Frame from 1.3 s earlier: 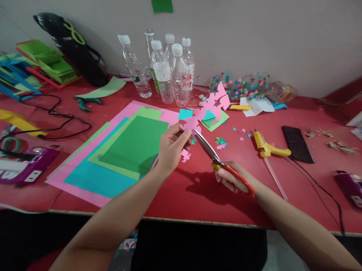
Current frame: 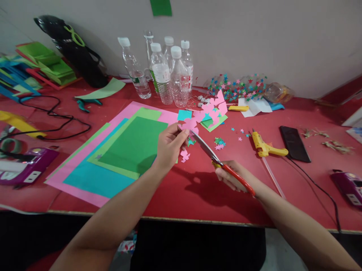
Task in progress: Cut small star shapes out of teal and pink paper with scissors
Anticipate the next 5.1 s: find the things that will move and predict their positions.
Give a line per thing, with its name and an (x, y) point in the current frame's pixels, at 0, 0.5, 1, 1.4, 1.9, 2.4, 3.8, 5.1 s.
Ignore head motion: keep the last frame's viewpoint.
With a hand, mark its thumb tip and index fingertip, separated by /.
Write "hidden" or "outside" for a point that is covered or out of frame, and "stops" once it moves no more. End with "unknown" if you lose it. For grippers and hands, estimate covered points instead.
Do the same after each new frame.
pink paper strip with star cutouts: (206, 110) (204, 108) (193, 102) (190, 103) (193, 103) (201, 104) (213, 138) (206, 139)
left hand: (188, 130)/(186, 138) (190, 131)/(188, 138) (194, 133)/(194, 138) (194, 133)/(194, 139) (195, 134)/(195, 140) (191, 133)/(189, 137) (193, 132)/(191, 136) (195, 133)/(192, 137)

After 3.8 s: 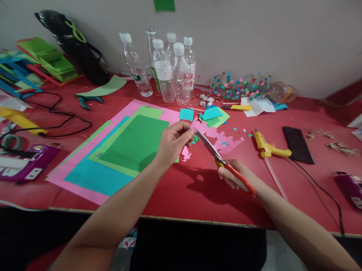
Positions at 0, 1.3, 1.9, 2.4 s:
pink paper strip with star cutouts: (215, 138) (209, 139) (208, 140) (213, 121)

